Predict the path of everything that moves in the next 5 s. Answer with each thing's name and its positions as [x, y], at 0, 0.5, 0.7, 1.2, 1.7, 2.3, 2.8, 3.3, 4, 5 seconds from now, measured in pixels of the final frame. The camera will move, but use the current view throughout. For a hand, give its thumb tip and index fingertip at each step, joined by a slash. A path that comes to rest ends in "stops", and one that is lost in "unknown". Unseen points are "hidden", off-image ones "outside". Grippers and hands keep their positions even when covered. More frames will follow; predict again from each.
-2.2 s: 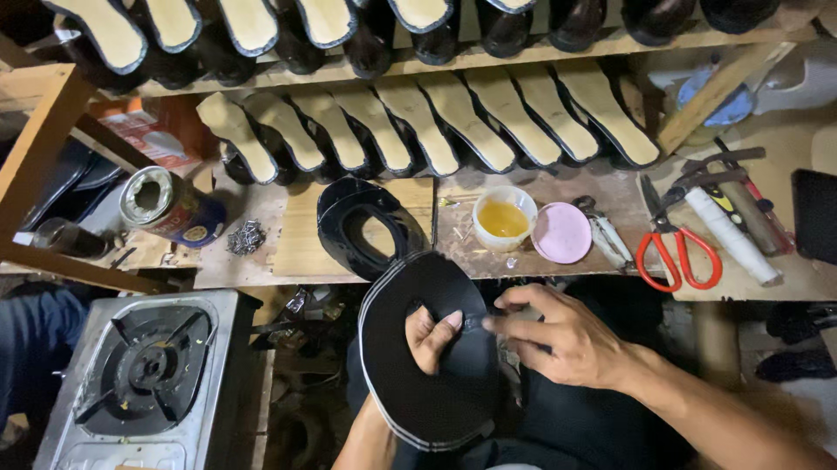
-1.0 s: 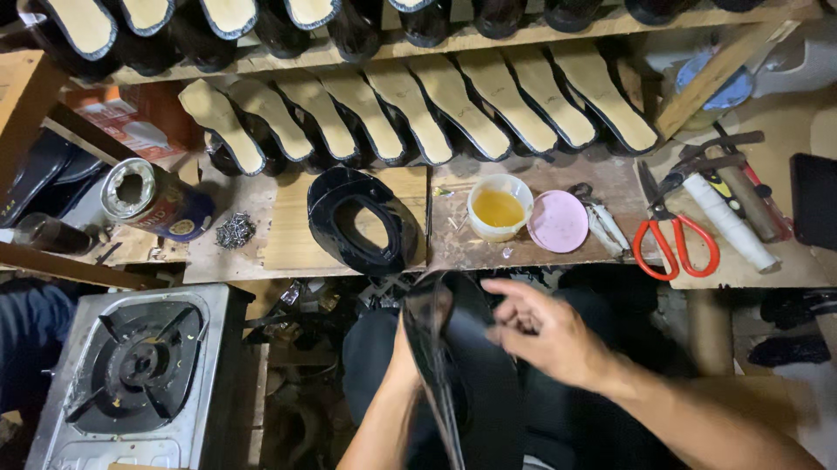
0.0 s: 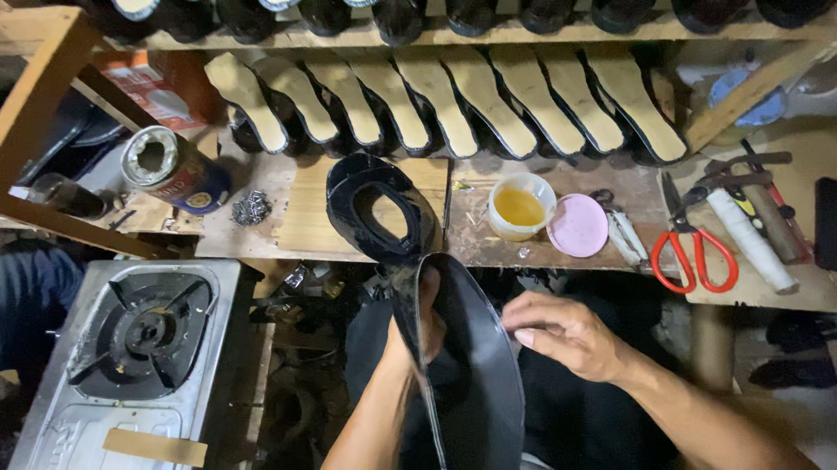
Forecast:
black leather shoe upper: [460, 366] [449, 355] [435, 346] [437, 334] [414, 352] [392, 356] [401, 348] [408, 356] [435, 372] [448, 357]
left hand: [434, 273]/[441, 294] [476, 335]/[491, 341] [469, 324]/[482, 330] [458, 304]/[474, 300] [463, 349]/[471, 361] [446, 348]/[454, 359] [460, 329]/[469, 347] [466, 337]/[479, 346] [455, 353]/[446, 370] [477, 332]/[483, 353]
right hand: [523, 341]/[501, 325] [521, 320]/[499, 303] [520, 343]/[499, 334] [536, 341]/[514, 340] [511, 278]/[504, 244] [521, 278]/[527, 274] [524, 344]/[504, 333] [531, 360]/[513, 358] [504, 241]/[508, 201] [530, 353]/[507, 346]

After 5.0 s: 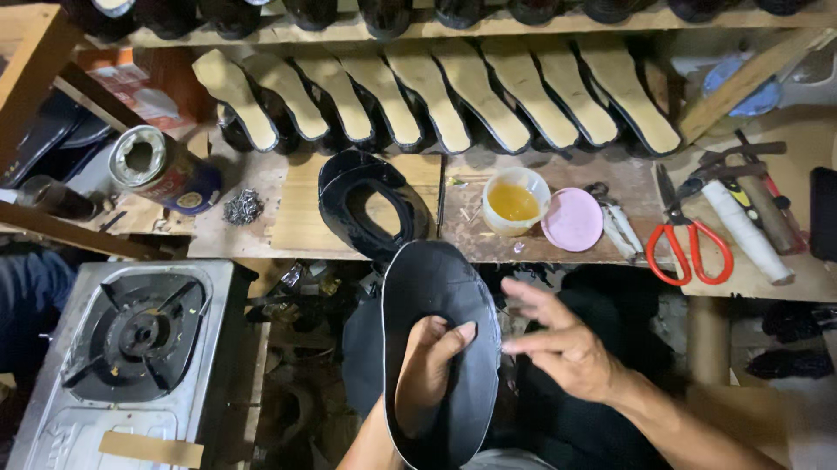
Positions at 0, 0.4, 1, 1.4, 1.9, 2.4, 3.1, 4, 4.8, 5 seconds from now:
black leather shoe upper: [442, 355] [436, 337] [446, 326] [463, 317] [463, 338] [411, 318] [747, 417] hidden hidden hidden
left hand: [472, 330]/[478, 350] [460, 303]/[463, 316] [475, 318]/[482, 318] [462, 312]/[476, 310] [492, 338]/[503, 328] [464, 307]/[468, 306] [414, 231]/[414, 223] [405, 235]/[404, 220] [387, 236]/[388, 231] [383, 240]/[384, 234]
right hand: [525, 350]/[502, 344] [512, 357]/[500, 325] [520, 333]/[501, 314] [516, 399]/[505, 390] [537, 327]/[516, 316] [503, 406]/[533, 327] [809, 466]/outside [701, 246]/[706, 244] [628, 251]/[627, 247] [631, 251]/[630, 248]

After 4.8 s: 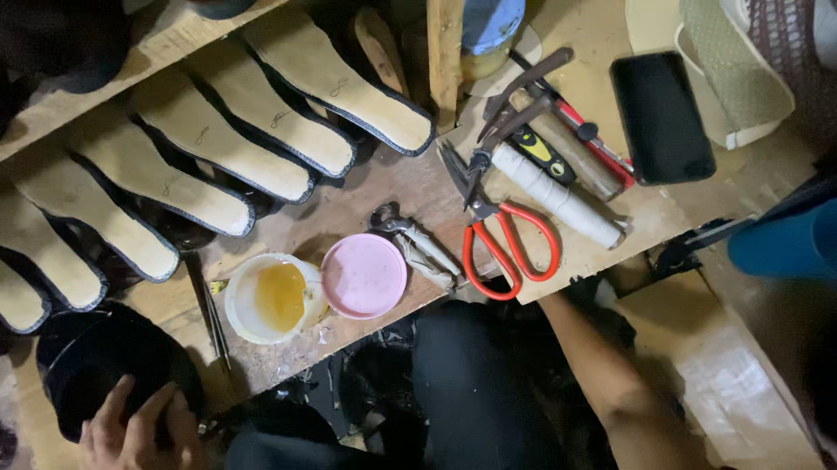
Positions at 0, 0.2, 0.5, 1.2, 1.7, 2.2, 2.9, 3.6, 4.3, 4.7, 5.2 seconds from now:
black leather shoe upper: [115, 372] [115, 372] [115, 372] [115, 372] [130, 383] [177, 421] outside outside outside outside outside
left hand: [179, 393]/[172, 391] [183, 396]/[175, 392] [178, 400]/[172, 395] [169, 428]/[124, 410] outside/[134, 462] outside outside outside outside/[228, 448] outside/[275, 465] outside
right hand: [489, 222]/[492, 211] [493, 219]/[496, 209] [482, 226]/[484, 219] [516, 346]/[514, 341] [517, 337]/[520, 309] [384, 401]/[370, 366] [304, 342]/[306, 296] outside outside/[301, 461] outside outside

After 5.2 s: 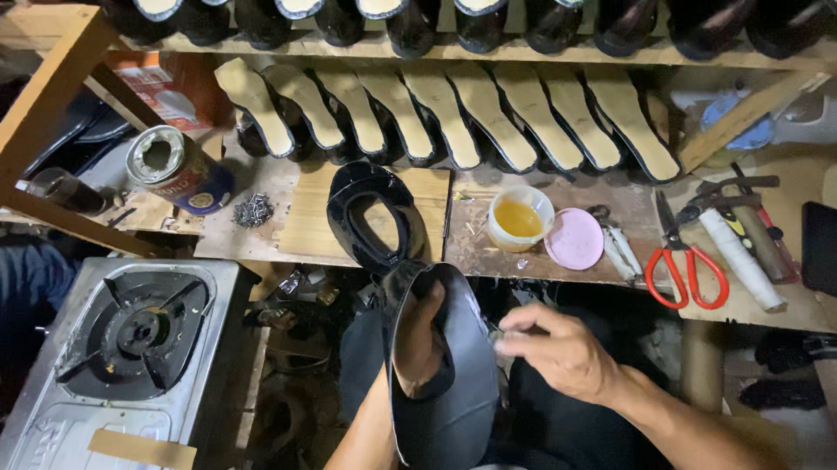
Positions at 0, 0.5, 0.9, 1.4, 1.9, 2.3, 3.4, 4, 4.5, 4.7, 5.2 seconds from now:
black leather shoe upper: [445, 366] [440, 357] [426, 365] [434, 347] [412, 345] [398, 336] [392, 378] [398, 374] [415, 401] [406, 393] [408, 385]
left hand: [441, 288]/[450, 291] [464, 330]/[451, 356] [456, 332]/[436, 362] [460, 323]/[471, 328] [459, 346]/[474, 349] [444, 305]/[463, 326] [453, 356]/[460, 376] [462, 355]/[472, 365] [480, 409]/[476, 415] [460, 357]/[463, 366] [445, 341]/[447, 382]
right hand: [514, 347]/[497, 332] [514, 261]/[522, 232] [504, 323]/[485, 307] [514, 363]/[499, 332] [515, 371]/[497, 364] [520, 358]/[502, 348] [510, 278]/[504, 266] [514, 359]/[494, 357] [507, 338]/[483, 344] [512, 305]/[488, 295] [504, 259]/[517, 222]

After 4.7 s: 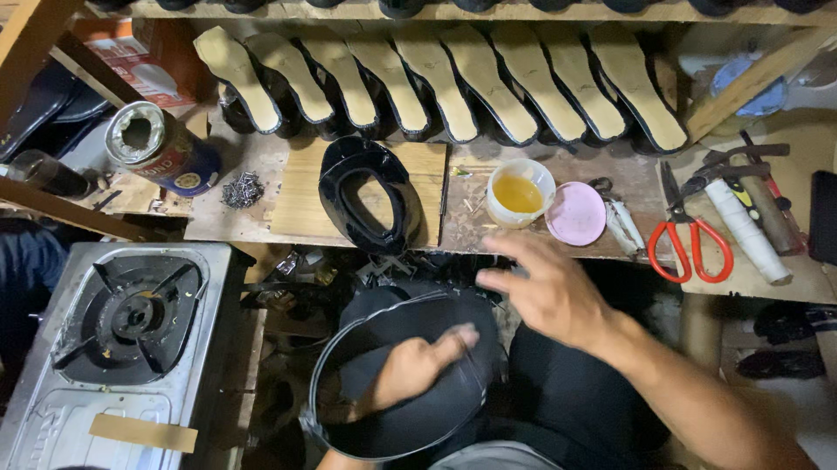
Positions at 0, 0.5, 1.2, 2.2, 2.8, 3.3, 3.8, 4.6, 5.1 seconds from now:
black leather shoe upper: [404, 373] [406, 364] [427, 353] [420, 335] [434, 314] [431, 310] [451, 302] [430, 301] [720, 402]
left hand: [458, 337]/[462, 345] [443, 320]/[446, 361] [453, 308]/[472, 344] [439, 308]/[433, 318] [458, 287]/[444, 305] [468, 313]/[476, 319] [461, 305]/[469, 310] [484, 313]/[473, 322] [377, 223]/[371, 211]
right hand: [511, 283]/[487, 273] [503, 235]/[516, 197] [508, 313]/[485, 303] [510, 231]/[525, 224] [509, 338]/[485, 331] [510, 340]/[495, 308] [509, 374]/[497, 361] [533, 372]/[554, 309] outside

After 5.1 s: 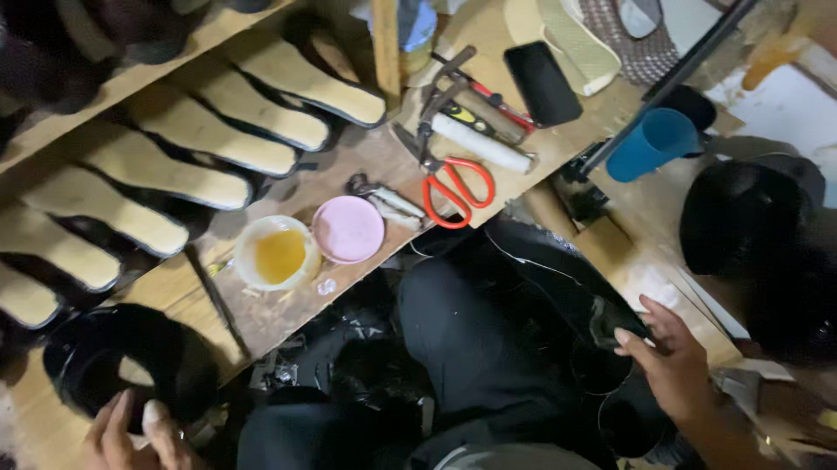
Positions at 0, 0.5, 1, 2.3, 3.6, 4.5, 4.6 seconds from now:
black leather shoe upper: [569, 281] [536, 280] hidden hidden hidden hidden hidden
left hand: [155, 400]/[142, 390] [178, 372]/[152, 343] [196, 341]/[176, 310] [177, 373]/[161, 348] [180, 397]/[148, 380] [216, 437]/[167, 422] [213, 433]/[172, 416]
right hand: [618, 332]/[638, 296] [567, 277]/[596, 256] [531, 224]/[539, 216] [485, 247]/[476, 231] [476, 265]/[475, 283] [386, 305]/[370, 282] [361, 323]/[341, 301]

